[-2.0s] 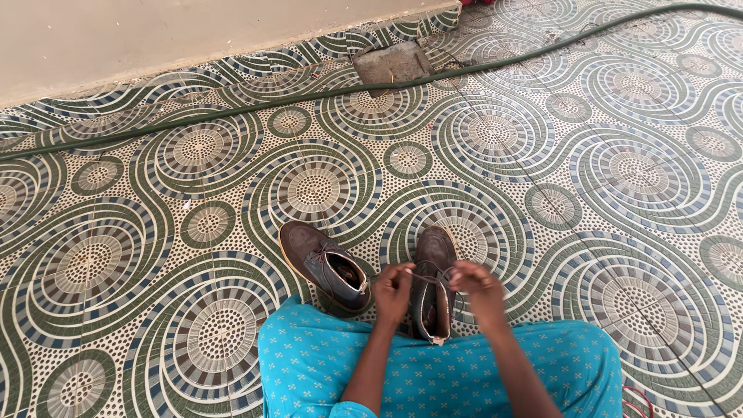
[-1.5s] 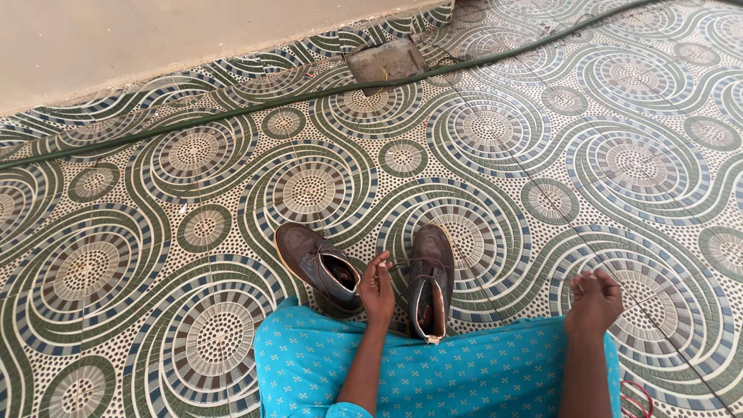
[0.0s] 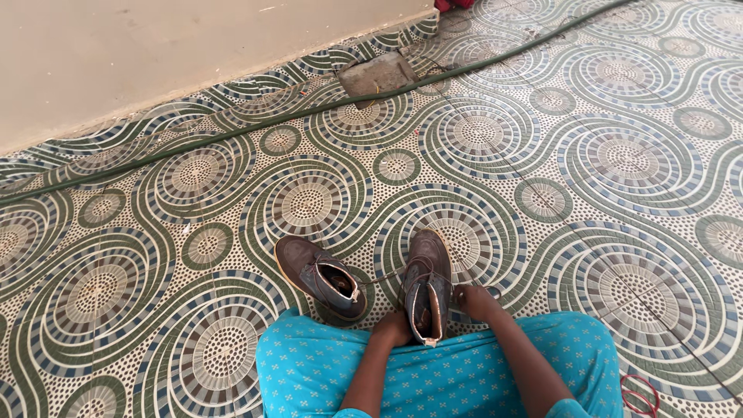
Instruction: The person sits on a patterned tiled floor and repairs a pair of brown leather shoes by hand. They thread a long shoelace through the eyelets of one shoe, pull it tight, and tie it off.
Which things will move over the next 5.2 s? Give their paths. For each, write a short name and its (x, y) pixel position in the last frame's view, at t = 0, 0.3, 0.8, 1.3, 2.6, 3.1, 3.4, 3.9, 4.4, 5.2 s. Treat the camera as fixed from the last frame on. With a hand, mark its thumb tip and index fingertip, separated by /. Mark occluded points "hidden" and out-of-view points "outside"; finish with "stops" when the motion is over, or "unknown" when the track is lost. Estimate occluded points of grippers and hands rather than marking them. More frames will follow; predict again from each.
long brown shoelace: (427, 274) (428, 273) (428, 268) (434, 260) (457, 273) stops
left hand: (411, 328)/(408, 320) (407, 327)/(401, 325) (380, 268)/(383, 256) (298, 187)/(304, 178) (422, 284)/(422, 274) (423, 284)/(423, 275) (421, 284)/(425, 278) (421, 282)/(426, 276) (418, 283)/(425, 276) (421, 284)/(421, 279)
right hand: (456, 299)/(450, 292) (461, 294)/(455, 292) (478, 262)/(475, 262) (608, 258)/(610, 257) (448, 283)/(447, 279) (445, 283)/(444, 279) (444, 282)/(444, 278) (442, 280)/(442, 278) (439, 282)/(441, 279) (439, 284)/(437, 281)

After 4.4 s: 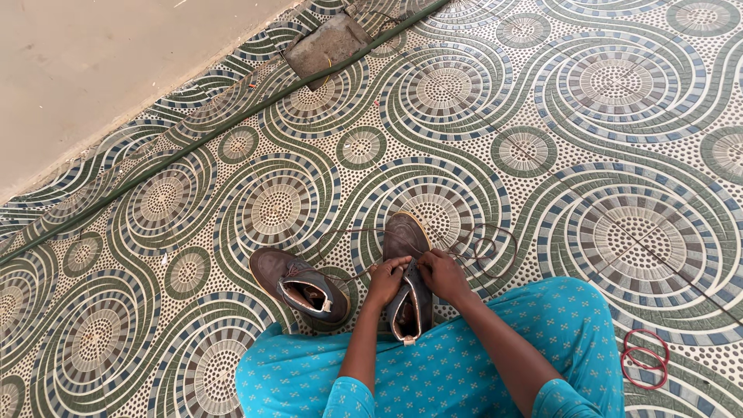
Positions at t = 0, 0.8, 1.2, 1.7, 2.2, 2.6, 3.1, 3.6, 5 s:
long brown shoelace: (441, 250) (442, 251) (442, 253) (441, 252) (441, 250) (428, 258) (428, 260) stops
left hand: (402, 269)/(410, 259) (405, 271)/(403, 265) (406, 270)/(404, 265) (406, 269)/(403, 266) (404, 267)/(403, 263) (390, 258)/(390, 258) (400, 272)/(395, 261) (405, 288)/(397, 270) (400, 276)/(394, 267)
right hand: (420, 267)/(421, 263) (421, 268)/(418, 265) (421, 268)/(417, 264) (420, 268)/(417, 263) (420, 267)/(418, 263) (429, 256)/(427, 253) (438, 261)/(435, 257) (457, 248)/(453, 243) (451, 254)/(446, 249)

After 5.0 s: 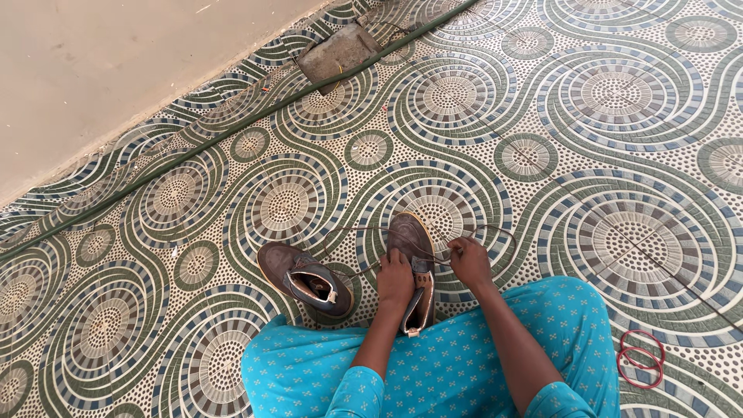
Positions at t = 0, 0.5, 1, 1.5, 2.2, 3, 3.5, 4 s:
long brown shoelace: (432, 259) (426, 260) (419, 265) (413, 266) (410, 264) (411, 261) (416, 258) (424, 260)
left hand: (404, 270)/(398, 260) (379, 267)/(375, 258) (347, 304)/(346, 303) (332, 303)/(334, 305) (307, 302)/(311, 300) (398, 262)/(403, 251) (409, 262)/(409, 249) (396, 273)/(380, 264)
right hand: (454, 249)/(450, 244) (462, 248)/(457, 243) (475, 249)/(469, 243) (466, 257)/(462, 249) (453, 261)/(445, 254) (425, 262)/(420, 254) (425, 259)/(418, 254) (465, 236)/(465, 228)

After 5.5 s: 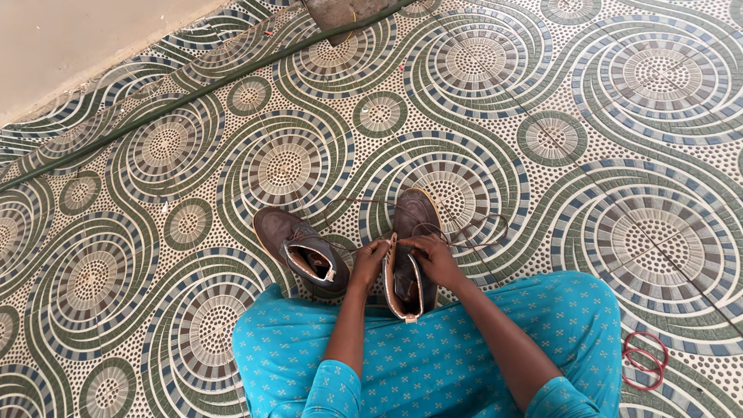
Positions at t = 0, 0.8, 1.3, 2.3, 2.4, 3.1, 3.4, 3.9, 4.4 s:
long brown shoelace: (430, 233) (413, 241) (418, 239) (407, 238) (407, 239) (403, 238) (401, 236) (401, 236) (392, 243)
left hand: (388, 241)/(393, 242) (375, 232)/(379, 234) (336, 243)/(342, 243) (252, 282)/(256, 277) (245, 285)/(249, 281) (244, 288)/(244, 282) (250, 285)/(251, 278) (235, 293)/(238, 286) (178, 326)/(184, 319)
right hand: (412, 253)/(400, 241) (420, 246)/(411, 229) (466, 235)/(464, 223) (470, 238)/(466, 226) (468, 235)/(463, 226) (444, 240)/(441, 236) (442, 243)/(442, 234) (439, 250)/(442, 245) (468, 216)/(469, 216)

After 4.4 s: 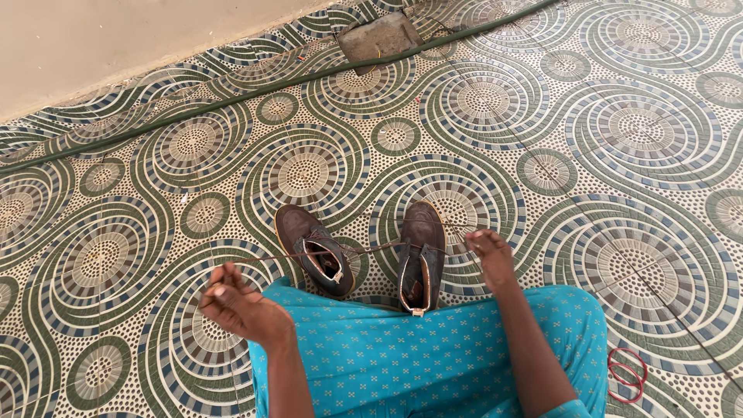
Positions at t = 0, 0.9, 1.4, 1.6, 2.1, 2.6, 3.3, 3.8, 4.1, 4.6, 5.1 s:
long brown shoelace: (412, 245) (422, 251) (441, 279) (453, 312) (551, 417) (544, 336) (508, 341) (498, 374) (523, 355) (505, 265) (503, 257)
left hand: (216, 289)/(220, 285) (117, 410)/(121, 387) outside outside outside/(557, 408) (497, 363)/(518, 296) (512, 363)/(536, 353) (517, 415)/(527, 397) (540, 401)/(556, 384) (445, 254)/(446, 254) (419, 254)/(420, 249)
right hand: (475, 235)/(476, 235) (734, 346)/(701, 324) outside (663, 387)/(583, 385) outside/(505, 382) (562, 349)/(521, 355) (572, 364)/(489, 308) (528, 385)/(503, 356) (563, 395)/(551, 382) (673, 338)/(629, 312) (686, 295)/(646, 291)

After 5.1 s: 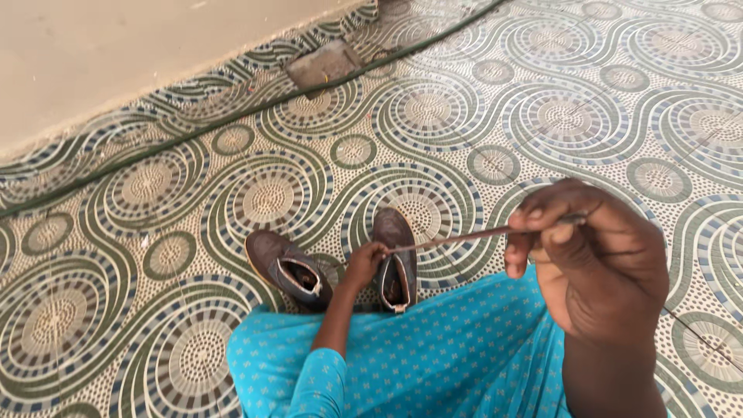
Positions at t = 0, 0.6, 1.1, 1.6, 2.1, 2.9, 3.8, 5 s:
long brown shoelace: (453, 239) (449, 254) (400, 250) (403, 255) (403, 257) (402, 256) (402, 247) (396, 250)
left hand: (384, 254)/(384, 249) (374, 250)/(377, 246) (376, 247)/(377, 243) (376, 248)/(384, 243) (379, 247)/(383, 240) (377, 241)/(379, 234) (372, 223)/(373, 222) (376, 247)/(387, 237)
right hand: (563, 228)/(539, 232) (549, 171)/(545, 169) (424, 245)/(420, 243) (419, 238)/(417, 238) (413, 241)/(409, 240) (412, 248)/(412, 244) (434, 227)/(432, 225) (403, 264)/(399, 257)

